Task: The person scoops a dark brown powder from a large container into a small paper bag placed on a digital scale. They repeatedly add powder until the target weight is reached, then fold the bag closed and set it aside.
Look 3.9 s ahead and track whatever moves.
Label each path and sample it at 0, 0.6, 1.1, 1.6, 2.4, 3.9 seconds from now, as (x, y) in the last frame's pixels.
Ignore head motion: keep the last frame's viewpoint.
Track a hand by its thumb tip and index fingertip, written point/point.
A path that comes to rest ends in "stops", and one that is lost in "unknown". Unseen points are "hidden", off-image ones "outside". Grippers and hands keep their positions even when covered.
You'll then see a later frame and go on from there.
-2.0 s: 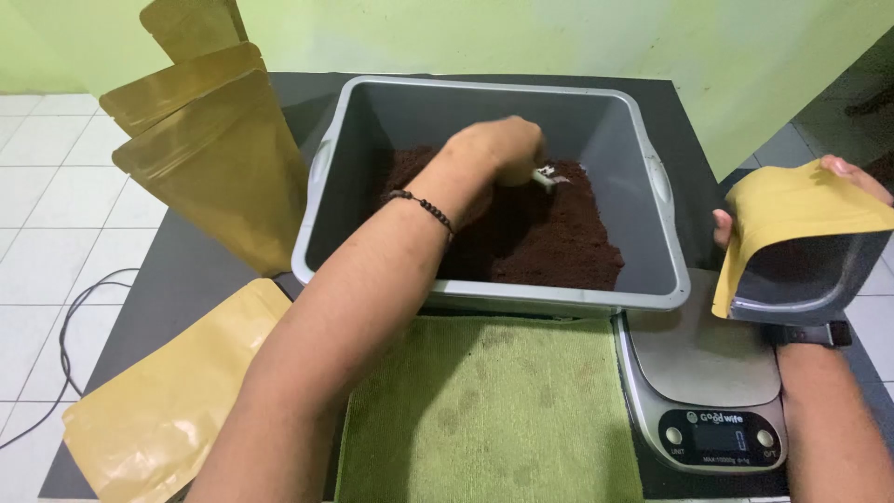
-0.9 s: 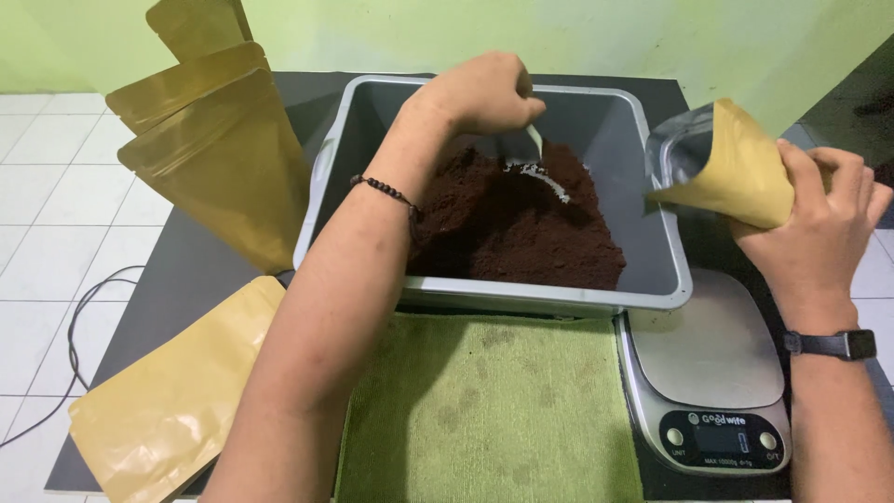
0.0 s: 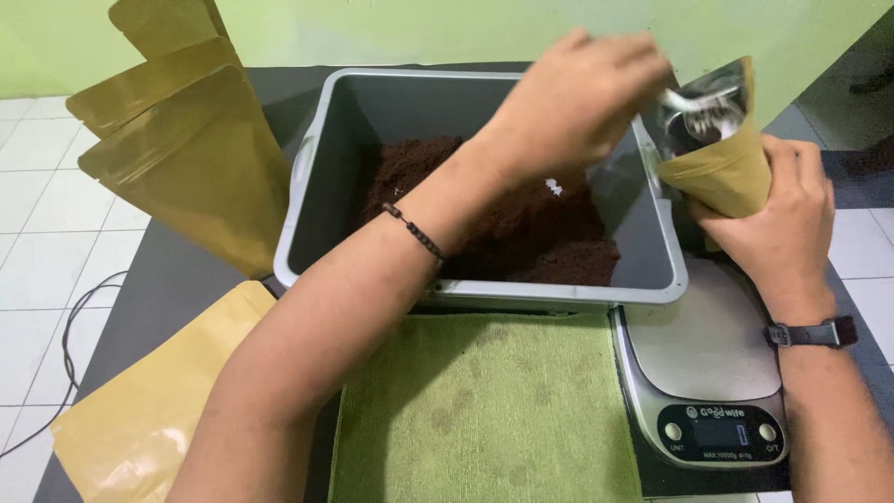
white plastic spoon: (684, 105) (519, 143) (556, 192) (547, 175) (606, 99) (510, 144)
foil-lined kraft paper pouch: (719, 154) (778, 143) (771, 149) (730, 159) (696, 156) (769, 155)
left hand: (637, 101)/(660, 81) (522, 110)/(509, 105) (552, 175)/(556, 171) (533, 150)/(546, 162) (577, 68)/(574, 71) (507, 111)/(505, 105)
right hand: (693, 203)/(751, 157) (709, 186)/(758, 166) (699, 189)/(770, 156) (703, 197)/(782, 145) (716, 207)/(760, 156) (697, 200)/(731, 174)

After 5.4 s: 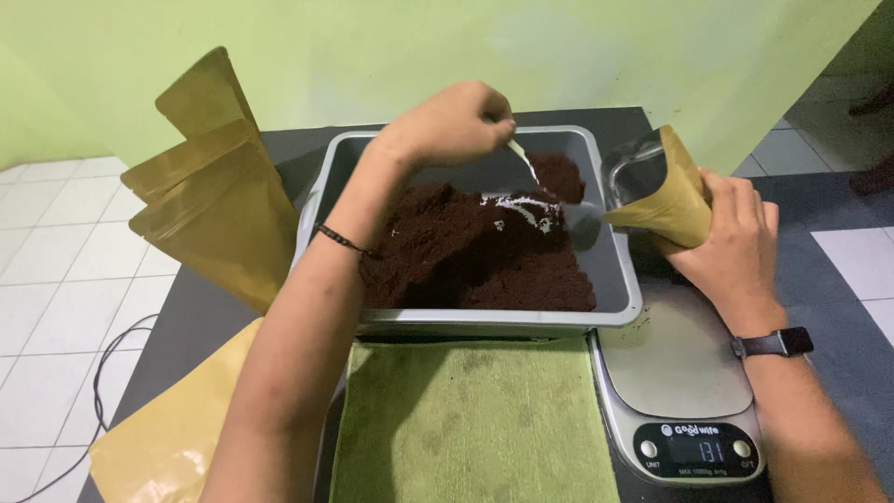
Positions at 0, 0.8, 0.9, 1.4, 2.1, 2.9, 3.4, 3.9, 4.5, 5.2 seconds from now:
white plastic spoon: (524, 156) (624, 126) (584, 114) (516, 230) (519, 183) (681, 164) (514, 185) (541, 256) (542, 145) (698, 120)
foil-lined kraft paper pouch: (664, 196) (674, 195) (681, 196) (708, 190) (671, 201) (674, 203) (695, 197) (694, 199) (677, 203) (691, 199)
left hand: (511, 126)/(514, 127) (584, 120)/(599, 109) (551, 100)/(547, 95) (508, 211)/(513, 210) (512, 160)/(510, 172) (632, 179)/(670, 170) (498, 162)/(505, 158) (545, 247)/(546, 246) (522, 118)/(521, 132) (623, 118)/(672, 97)
right hand: (653, 235)/(696, 176) (659, 242)/(706, 180) (653, 234)/(712, 181) (661, 218)/(715, 187) (655, 247)/(703, 183) (655, 249)/(700, 184) (651, 233)/(694, 193) (650, 238)/(694, 196) (651, 247)/(698, 189) (663, 248)/(715, 187)

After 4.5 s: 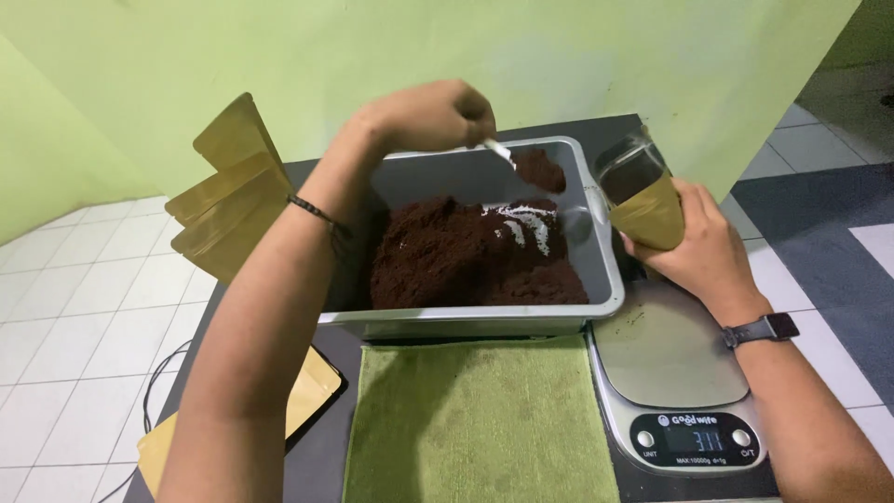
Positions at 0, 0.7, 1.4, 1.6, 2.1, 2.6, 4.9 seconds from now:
white plastic spoon: (506, 155) (627, 121) (495, 276) (497, 275) (475, 180) (604, 159) (422, 251)
foil-lined kraft paper pouch: (643, 198) (653, 193) (648, 196) (645, 193) (640, 199) (644, 197) (712, 301)
left hand: (483, 133)/(486, 146) (565, 126)/(604, 103) (485, 266)/(498, 269) (485, 265)/(494, 269) (452, 162)/(463, 168) (585, 154)/(598, 147) (312, 416)/(290, 343)

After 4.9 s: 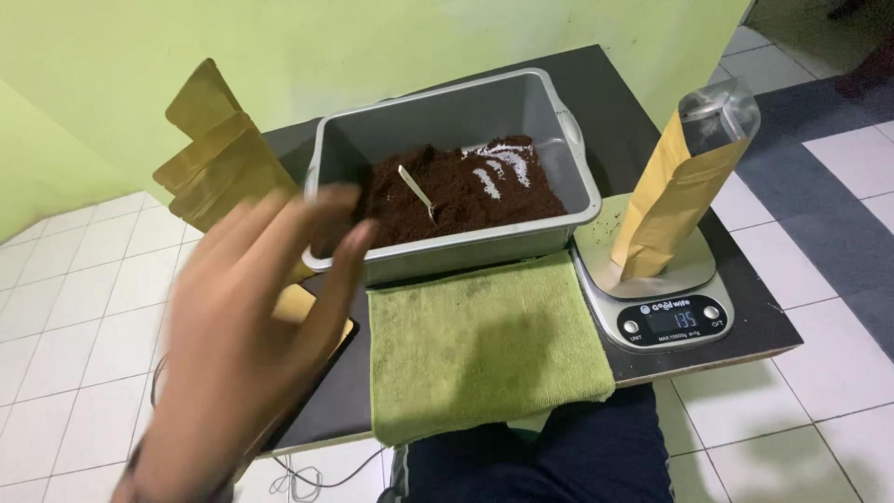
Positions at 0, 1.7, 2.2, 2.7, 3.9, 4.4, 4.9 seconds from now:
white plastic spoon: (416, 191) (416, 191) (416, 191) (415, 179) (728, 103) (700, 120) (656, 57)

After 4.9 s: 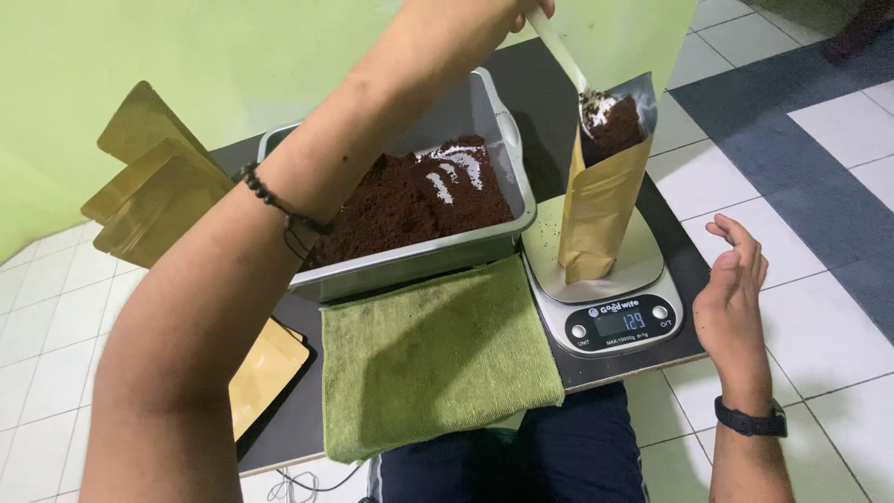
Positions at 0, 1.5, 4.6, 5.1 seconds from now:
white plastic spoon: (568, 66) (313, 165) (307, 236) (307, 236)
left hand: outside/(536, 20) (276, 141)/(289, 145) outside/(392, 474) outside/(395, 477)
right hand: (729, 249)/(715, 220) (699, 250)/(696, 223) unknown

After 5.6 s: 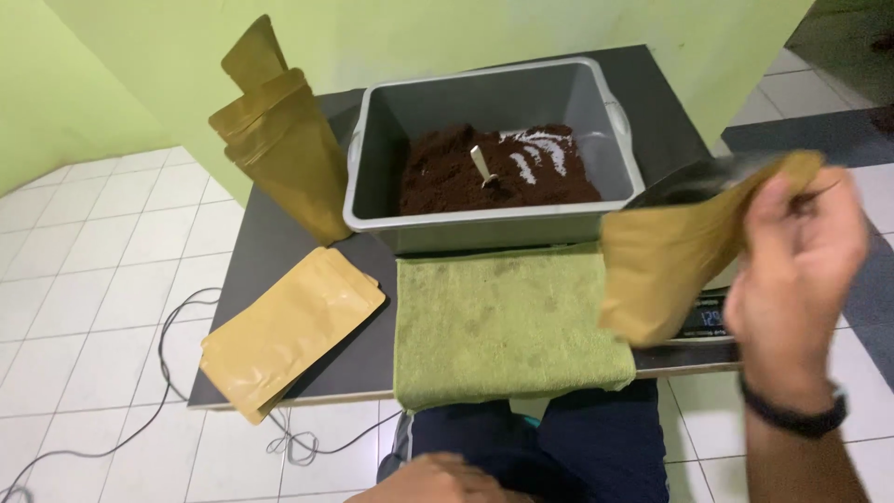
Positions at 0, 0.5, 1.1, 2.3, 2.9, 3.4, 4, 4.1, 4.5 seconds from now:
foil-lined kraft paper pouch: (684, 251) (529, 305) (521, 303) (528, 302) (529, 298) (520, 298) (528, 308) (528, 302) (518, 327)
right hand: (769, 185)/(769, 194) (564, 281)/(566, 282) (545, 274)/(540, 261) (532, 268)/(521, 268) (576, 264)/(558, 272) (532, 279)/(524, 267) (528, 291)/(524, 281) (545, 281)/(528, 281) (518, 297)/(507, 299)

